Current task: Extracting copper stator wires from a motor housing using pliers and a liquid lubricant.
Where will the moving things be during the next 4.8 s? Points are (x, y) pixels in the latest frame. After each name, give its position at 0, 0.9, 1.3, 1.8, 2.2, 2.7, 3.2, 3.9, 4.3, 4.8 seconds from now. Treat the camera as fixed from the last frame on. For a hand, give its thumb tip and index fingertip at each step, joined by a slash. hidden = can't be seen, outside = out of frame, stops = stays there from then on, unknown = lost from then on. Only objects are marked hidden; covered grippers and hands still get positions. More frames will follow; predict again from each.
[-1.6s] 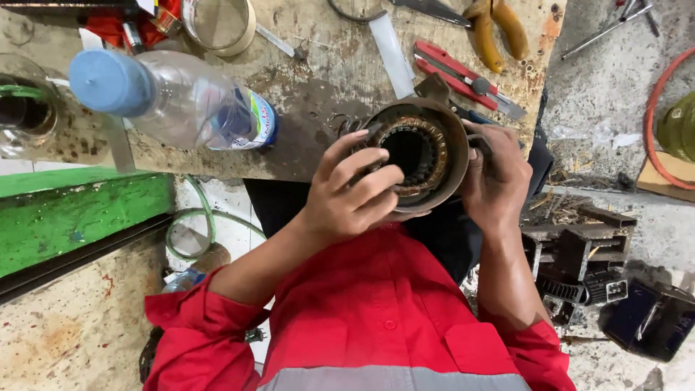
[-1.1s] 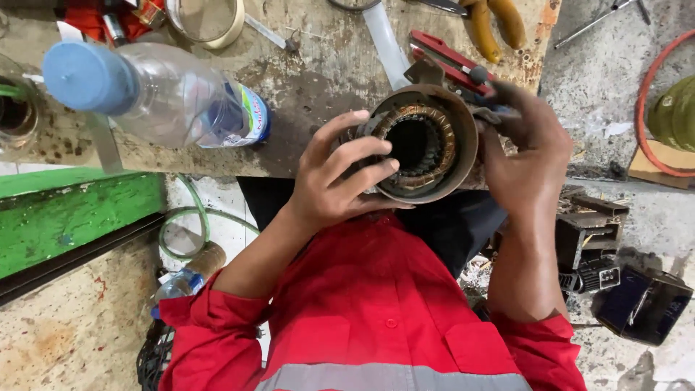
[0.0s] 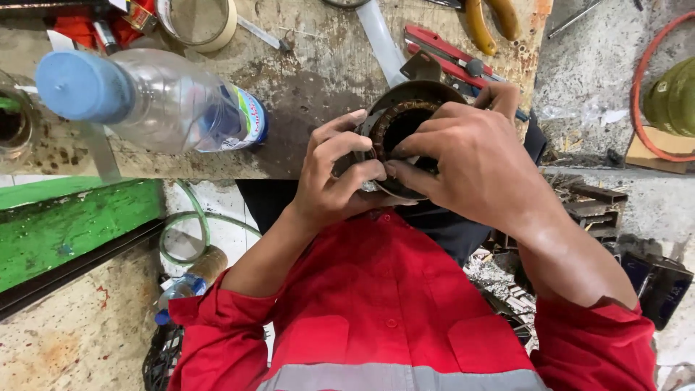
left hand: (409, 193)/(382, 168) (397, 192)/(373, 138) (399, 191)/(384, 146) (409, 199)/(383, 168) (411, 203)/(383, 171) (400, 185)/(381, 164) (397, 195)/(360, 149) (403, 190)/(386, 143) (402, 183)/(381, 153) (403, 189)/(396, 178)
right hand: (388, 164)/(402, 159) (380, 161)/(387, 162) (393, 182)/(382, 180) (522, 108)/(498, 80) (409, 174)/(411, 146) (394, 161)/(402, 144) (383, 162)/(413, 174) (409, 141)/(418, 134) (400, 177)/(399, 159) (420, 167)/(410, 149)

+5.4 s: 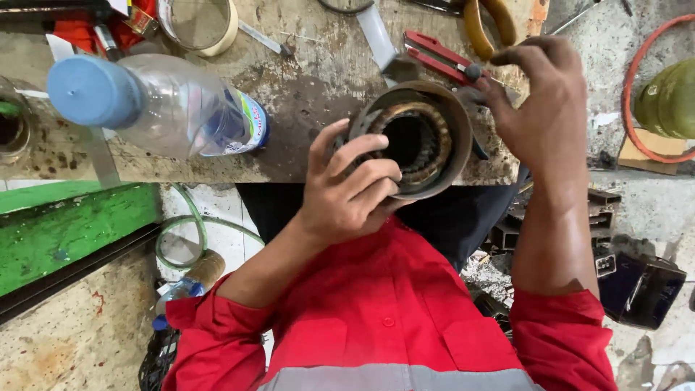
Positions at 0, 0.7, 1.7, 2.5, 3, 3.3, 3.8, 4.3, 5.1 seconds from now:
round metal motor housing with copper stator: (410, 140) (401, 131) (402, 131) (399, 131) (395, 136) (397, 132) (392, 137) stops
yellow-handled needle-nose pliers: (489, 20) (489, 20) (489, 20) (489, 20) (485, 15) (536, 70) (480, 151) (463, 142) (457, 143)
left hand: (412, 198)/(385, 188) (419, 183)/(402, 176) (397, 138)/(402, 142) (400, 151)/(404, 149) (408, 228)/(347, 60) (439, 186)/(332, 94) (412, 188)/(378, 121) (409, 190)/(380, 136) (407, 192)/(378, 137)
right hand: (481, 83)/(497, 58) (475, 86)/(488, 61) (479, 82)/(492, 63) (481, 82)/(492, 61) (476, 26)/(492, 2) (519, 116)/(569, 85) (492, 194)/(501, 140) (468, 175)/(500, 137) (454, 170)/(512, 141)

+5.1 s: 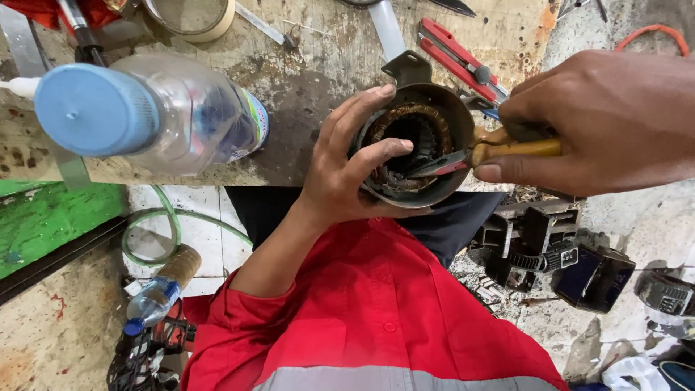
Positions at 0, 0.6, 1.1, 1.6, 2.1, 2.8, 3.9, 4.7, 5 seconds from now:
round metal motor housing with copper stator: (414, 144) (414, 142) (418, 138) (417, 128) (414, 127) (417, 127) (415, 145) stops
yellow-handled needle-nose pliers: (489, 151) (466, 175) (495, 197) (688, 146) (537, 136) (544, 192) (504, 195) (514, 193) (499, 192)
left hand: (428, 199)/(407, 142) (426, 197)/(407, 144) (431, 194)/(397, 159) (437, 188)/(394, 156) (412, 168)/(396, 181) (390, 141)/(402, 154) (415, 168)/(415, 170) (438, 186)/(415, 180) (435, 184)/(414, 180)
right hand: (480, 178)/(540, 150) (484, 182)/(510, 163) (485, 178)/(545, 214) (678, 128)/(673, 153) (515, 155)/(545, 164) (527, 224)/(587, 200) (499, 233)/(513, 202) (488, 219)/(527, 199) (501, 220)/(532, 219)

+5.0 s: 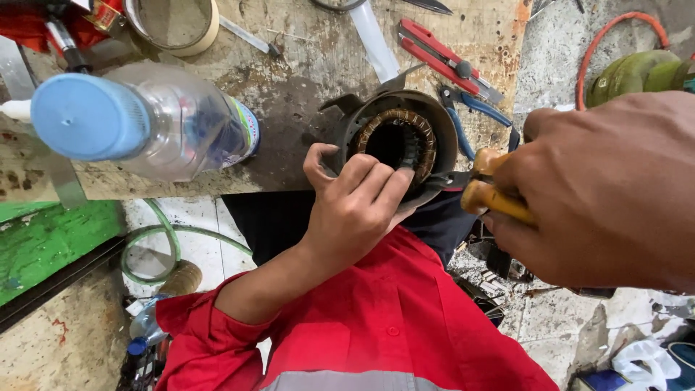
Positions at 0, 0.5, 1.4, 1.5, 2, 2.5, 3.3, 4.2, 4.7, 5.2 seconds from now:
round metal motor housing with copper stator: (397, 148) (401, 145) (401, 146) (401, 146) (403, 145) (419, 144) (400, 145) stops
yellow-handled needle-nose pliers: (481, 181) (467, 197) (578, 93) (542, 124) (507, 119) (483, 128) (482, 129) (501, 178) (474, 187) (587, 161)
left hand: (421, 179)/(401, 176) (422, 175)/(403, 178) (431, 192)/(414, 171) (436, 199)/(419, 168) (410, 177)/(392, 201) (425, 181)/(429, 176) (405, 200)/(398, 210) (402, 178)/(409, 171) (412, 184)/(410, 169) (413, 179)/(407, 168)
right hand: (486, 208)/(516, 205) (460, 224)/(520, 229) (582, 113)/(585, 104) (547, 162)/(586, 152) (499, 148)/(505, 142) (477, 150)/(479, 150) (481, 152)/(479, 149) (494, 220)/(540, 194) (467, 207)/(525, 210) (585, 163)/(581, 164)

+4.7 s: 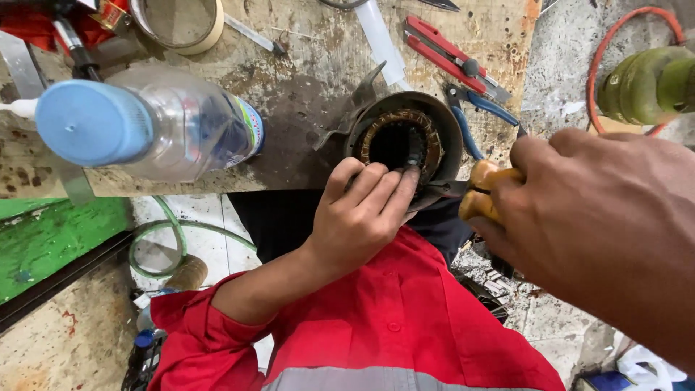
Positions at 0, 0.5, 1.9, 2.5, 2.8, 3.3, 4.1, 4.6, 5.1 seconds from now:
round metal motor housing with copper stator: (403, 150) (405, 148) (404, 150) (405, 149) (410, 149) (420, 151) stops
yellow-handled needle-nose pliers: (479, 191) (596, 164) (476, 196) (478, 194) (487, 191) (502, 198) (527, 178) (502, 170) (487, 178)
left hand: (416, 187)/(415, 171) (417, 182)/(411, 171) (429, 192)/(409, 175) (410, 166)/(412, 165) (410, 164)/(410, 165) (423, 170)/(420, 173) (422, 170)/(417, 181) (410, 163)/(406, 180) (412, 163)/(410, 178)
right hand: (471, 211)/(530, 215) (594, 165)/(590, 167) (459, 211)/(536, 232) (467, 221)/(538, 207) (478, 220)/(533, 196) (506, 235)/(521, 205) (539, 208)/(580, 182) (523, 203)/(525, 156) (492, 209)/(528, 156)

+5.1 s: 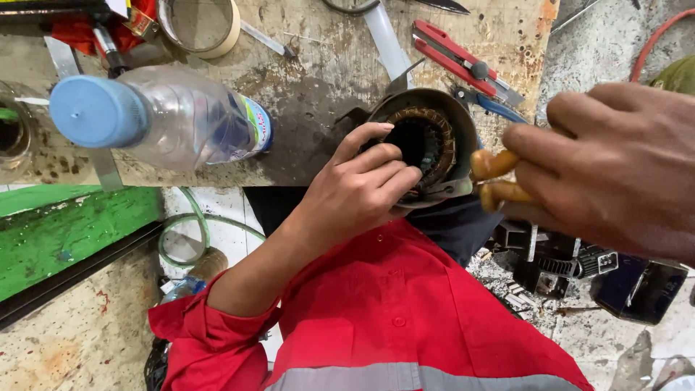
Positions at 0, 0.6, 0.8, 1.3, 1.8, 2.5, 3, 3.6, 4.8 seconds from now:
round metal motor housing with copper stator: (421, 147) (422, 145) (416, 142) (418, 143) (421, 138) (413, 144) (413, 145) (405, 142) (389, 141)
yellow-handled needle-nose pliers: (489, 180) (526, 177) (568, 181) (536, 148) (528, 194) (486, 188) (660, 128) (473, 109) (462, 110)
left hand: (408, 162)/(407, 177) (407, 154)/(404, 173) (403, 154)/(414, 162) (409, 159)/(415, 160) (418, 165)/(413, 167) (414, 190)/(404, 178) (419, 202)/(408, 180) (431, 198)/(427, 170) (406, 163)/(405, 167)
right hand: (492, 211)/(531, 159) (555, 181)/(566, 198) (585, 193)/(566, 211) (529, 172)/(547, 174) (542, 221)/(569, 214) (476, 209)/(561, 215) (661, 142)/(654, 150) (464, 127)/(475, 122) (453, 133)/(472, 126)

